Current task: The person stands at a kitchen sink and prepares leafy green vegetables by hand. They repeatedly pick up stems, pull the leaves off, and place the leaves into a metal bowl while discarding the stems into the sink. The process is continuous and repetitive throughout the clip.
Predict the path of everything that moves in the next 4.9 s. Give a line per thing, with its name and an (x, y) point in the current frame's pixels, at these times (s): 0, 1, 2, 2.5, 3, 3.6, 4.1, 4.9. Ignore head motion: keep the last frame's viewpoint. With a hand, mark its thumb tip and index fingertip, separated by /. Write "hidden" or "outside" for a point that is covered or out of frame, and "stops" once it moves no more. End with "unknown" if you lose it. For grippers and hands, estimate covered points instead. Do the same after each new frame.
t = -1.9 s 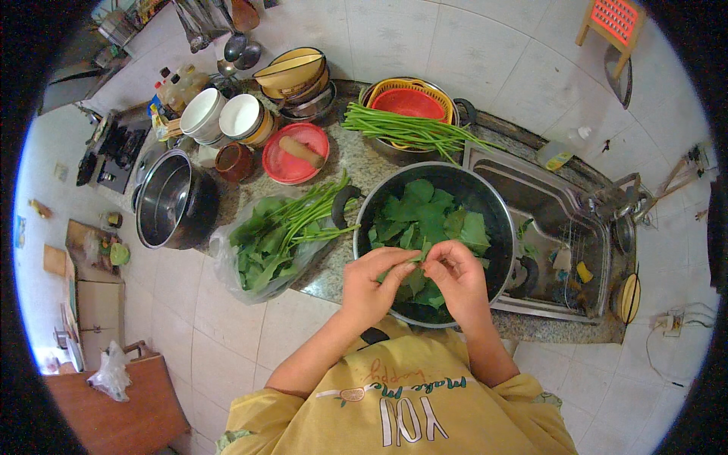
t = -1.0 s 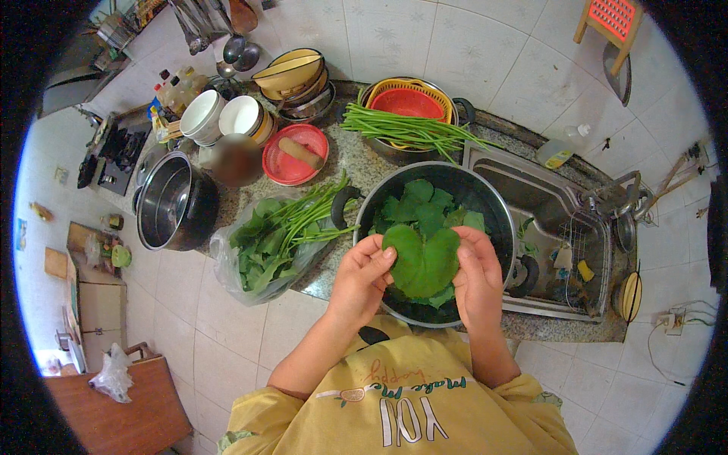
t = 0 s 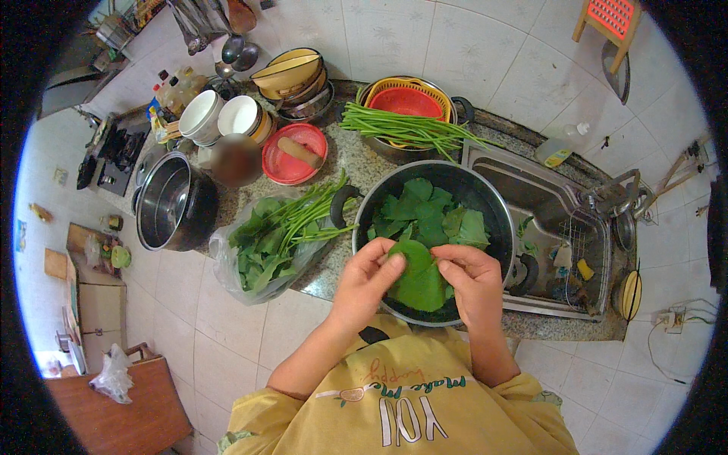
heart-shaped green leaf: (417, 276) (414, 313) (422, 289) (448, 255) (448, 255) (448, 255) (448, 255) hidden
long green stem: hidden hidden hidden hidden hidden (269, 217) (230, 221) (437, 194)
left hand: (406, 262)/(405, 254) (419, 306)/(417, 304) (432, 278)/(436, 279) (419, 280)/(426, 268) (287, 231)/(287, 222) (256, 218)/(255, 213) (221, 216)/(219, 215) (393, 267)/(409, 276)
right hand: (441, 263)/(437, 250) (424, 313)/(428, 294) (550, 238)/(557, 234) (565, 228)/(565, 220) (533, 216)/(530, 207) (532, 228)/(528, 221) (493, 223)/(488, 216) (430, 241)/(420, 230)

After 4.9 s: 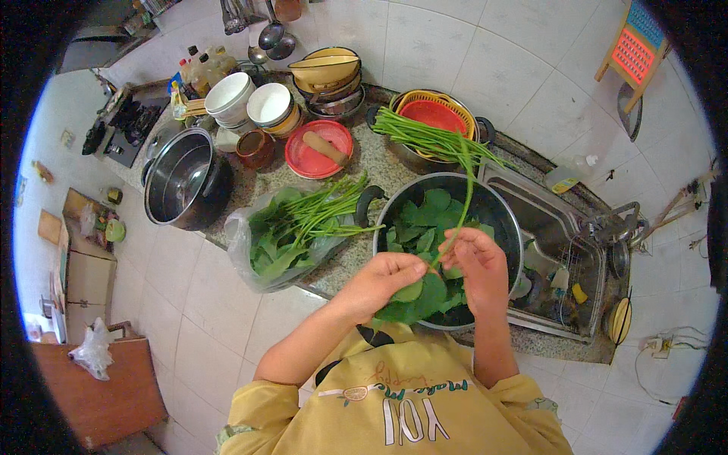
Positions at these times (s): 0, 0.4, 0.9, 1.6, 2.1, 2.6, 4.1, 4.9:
long green stem: (468, 202) (506, 200) (501, 189) (497, 193) (511, 197) (531, 231) (445, 139) hidden
broad dark green leaf: (414, 298) (425, 289) (434, 295) (429, 292) (426, 290) (420, 277) (414, 234) (414, 234)
left hand: (421, 266)/(433, 277) (431, 300)/(442, 260) (423, 263)/(436, 280) (443, 282)/(441, 266) (435, 264)/(440, 255) (415, 248)/(422, 244) (361, 277)/(367, 271) (305, 231)/(303, 227)
right hand: (457, 245)/(448, 235) (484, 236)/(477, 239) (486, 234)/(481, 230) (474, 234)/(473, 231) (475, 235)/(474, 233) (482, 243)/(479, 238) (456, 143)/(460, 141) (464, 203)/(461, 200)

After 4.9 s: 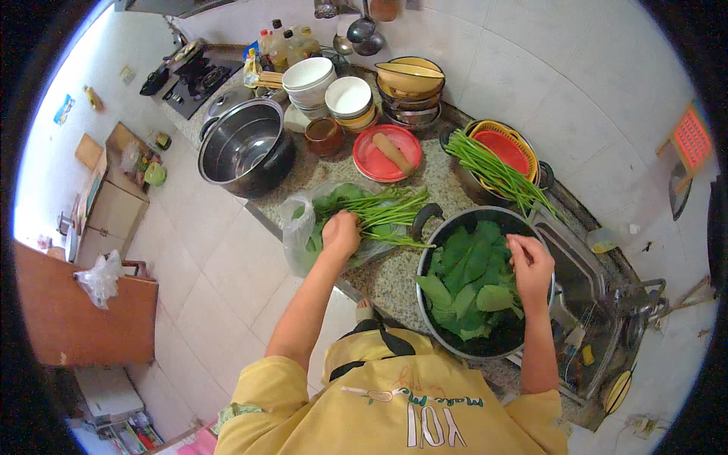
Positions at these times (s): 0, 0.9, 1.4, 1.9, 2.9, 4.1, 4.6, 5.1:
pair of green stems with large leaves: (347, 222) (344, 218) (333, 197) (299, 212) (488, 295) (498, 293) (496, 290) (517, 289)
left hand: (355, 228)/(353, 223) (338, 201)/(337, 195) (305, 181)/(302, 177) (239, 182)/(238, 173) (451, 266)/(463, 261) (477, 287)/(478, 265) (470, 280)/(474, 267) (476, 283)/(480, 258)
right hand: (514, 242)/(512, 238) (479, 271)/(475, 265) (412, 272)/(413, 248) (402, 246)/(399, 225) (560, 275)/(553, 266) (551, 284)/(545, 277) (557, 286)/(550, 278) (547, 291)/(543, 278)

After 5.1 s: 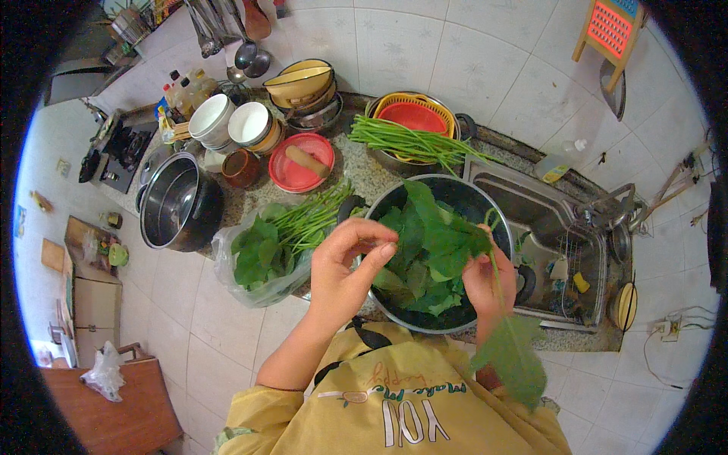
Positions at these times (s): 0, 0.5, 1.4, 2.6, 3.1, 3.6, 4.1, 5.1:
pair of green stems with large leaves: (461, 250) (470, 279) (457, 270) (453, 274) (452, 288) (485, 286) (530, 299) (550, 284)
left hand: (396, 263)/(394, 237) (441, 251)/(442, 209) (438, 248)/(446, 209) (438, 260)/(435, 226) (451, 285)/(465, 235) (493, 262)/(487, 254) (519, 211)/(519, 214) (544, 284)/(556, 266)
right hand: (494, 241)/(485, 229) (476, 255)/(464, 237) (474, 252)/(464, 251) (466, 255)/(456, 255) (471, 258)/(454, 260) (510, 278)/(502, 276) (556, 296)/(552, 289) (574, 286)/(571, 281)

